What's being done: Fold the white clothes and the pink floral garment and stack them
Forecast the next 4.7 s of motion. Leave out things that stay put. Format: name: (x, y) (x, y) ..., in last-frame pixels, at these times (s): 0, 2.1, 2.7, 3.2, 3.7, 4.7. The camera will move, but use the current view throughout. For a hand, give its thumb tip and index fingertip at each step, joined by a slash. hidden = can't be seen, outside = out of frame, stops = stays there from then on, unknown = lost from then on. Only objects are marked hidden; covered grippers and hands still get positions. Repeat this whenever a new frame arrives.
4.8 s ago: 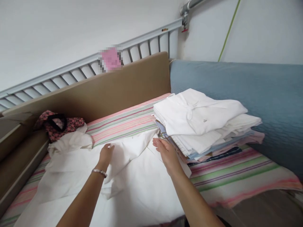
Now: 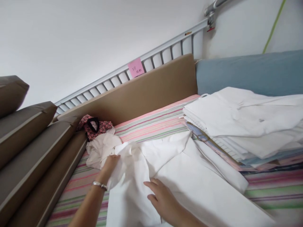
white collared shirt: (170, 183) (155, 171) (152, 172) (153, 174) (157, 187) (155, 187)
left hand: (119, 156)/(121, 162) (122, 173)/(123, 164) (123, 177)/(127, 166) (119, 172)/(123, 165) (117, 179)/(118, 176) outside/(120, 214)
right hand: (153, 196)/(143, 183) (134, 144)/(138, 153) (133, 146)/(135, 144) (137, 139)/(141, 137) (138, 156)/(141, 145) (147, 201)/(152, 179)

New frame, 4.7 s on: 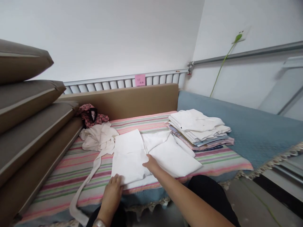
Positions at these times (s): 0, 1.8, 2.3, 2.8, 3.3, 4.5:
white collared shirt: (149, 158) (151, 154) (153, 149) (180, 152) (171, 155) (151, 152)
right hand: (144, 165)/(146, 155) (156, 164)/(151, 162) (159, 156)/(153, 159) (185, 136)/(178, 139) (181, 139)/(177, 135) (177, 143)/(175, 140)

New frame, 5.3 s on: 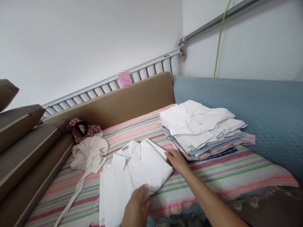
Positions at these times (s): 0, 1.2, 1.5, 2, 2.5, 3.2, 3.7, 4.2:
white collared shirt: (133, 177) (138, 180) (135, 178) (135, 188) (141, 183) (125, 182) (127, 178) (125, 178)
left hand: (146, 202)/(145, 186) (110, 174)/(107, 180) (112, 170)/(110, 174) (155, 216)/(158, 218) unknown

